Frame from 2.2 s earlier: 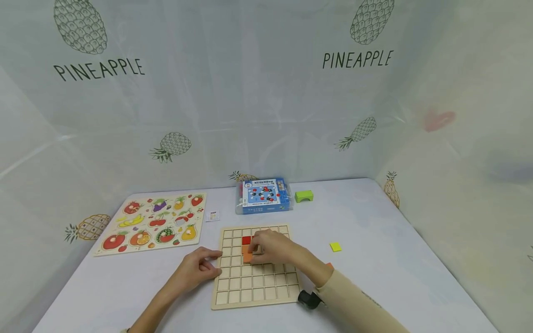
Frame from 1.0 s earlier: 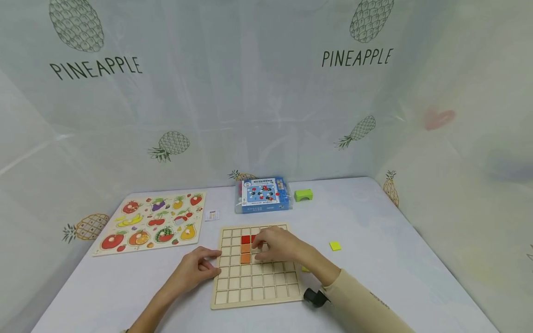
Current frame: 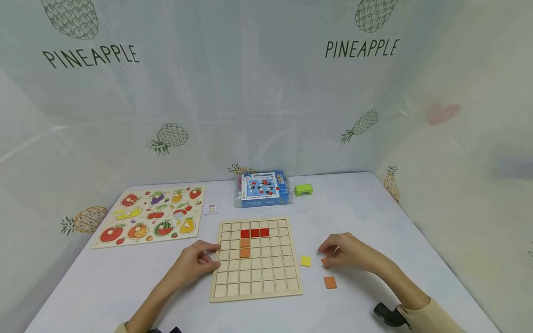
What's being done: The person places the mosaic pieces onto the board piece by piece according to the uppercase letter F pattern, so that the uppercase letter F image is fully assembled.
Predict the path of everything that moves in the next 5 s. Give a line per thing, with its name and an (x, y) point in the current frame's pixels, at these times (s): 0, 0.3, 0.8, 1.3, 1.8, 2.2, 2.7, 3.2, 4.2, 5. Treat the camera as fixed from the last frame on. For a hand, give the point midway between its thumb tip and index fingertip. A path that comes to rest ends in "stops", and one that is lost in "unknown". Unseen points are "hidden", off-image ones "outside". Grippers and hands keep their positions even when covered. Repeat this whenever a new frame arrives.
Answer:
orange square tile: (326, 262) (327, 262) (327, 262) (324, 258) (306, 249) (287, 248) (267, 252) (250, 263) (244, 264) (245, 264)
right hand: (324, 262) (330, 267) (331, 268) (328, 264) (308, 255) (288, 253) (267, 258) (250, 268) (246, 268) (313, 269)

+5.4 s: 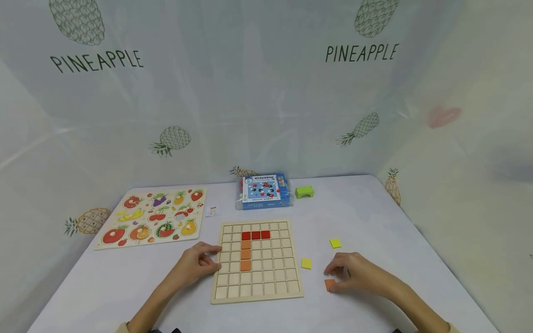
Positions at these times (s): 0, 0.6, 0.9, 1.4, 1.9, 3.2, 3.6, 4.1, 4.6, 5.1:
orange square tile: (331, 285) (330, 284) (330, 283) (330, 284) (320, 274) (250, 274) (246, 276) stops
right hand: (330, 287) (332, 292) (333, 292) (332, 291) (321, 282) (248, 279) (245, 282) (244, 283) (244, 283) (254, 276)

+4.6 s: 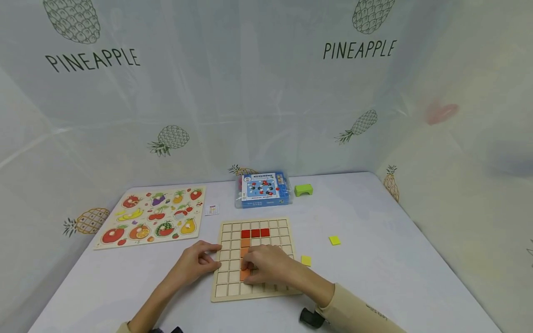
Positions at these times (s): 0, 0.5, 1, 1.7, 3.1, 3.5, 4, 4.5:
yellow square tile: (306, 261) (306, 261) (306, 261) (306, 260) (307, 260) (301, 254) (286, 249) (265, 250)
right hand: (244, 282) (254, 274) (283, 258) (310, 265) (312, 264) (306, 259) (290, 255) (267, 254)

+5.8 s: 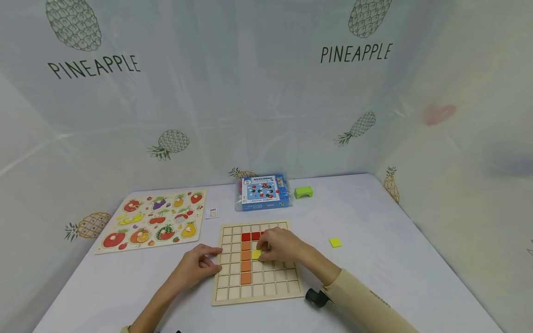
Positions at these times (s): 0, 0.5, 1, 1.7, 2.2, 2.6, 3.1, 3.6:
yellow square tile: (336, 242) (336, 242) (335, 242) (334, 241) (333, 242) (332, 241) (320, 239) (292, 242)
right hand: (259, 259) (274, 252) (312, 242) (337, 246) (338, 247) (337, 247) (324, 244) (294, 247)

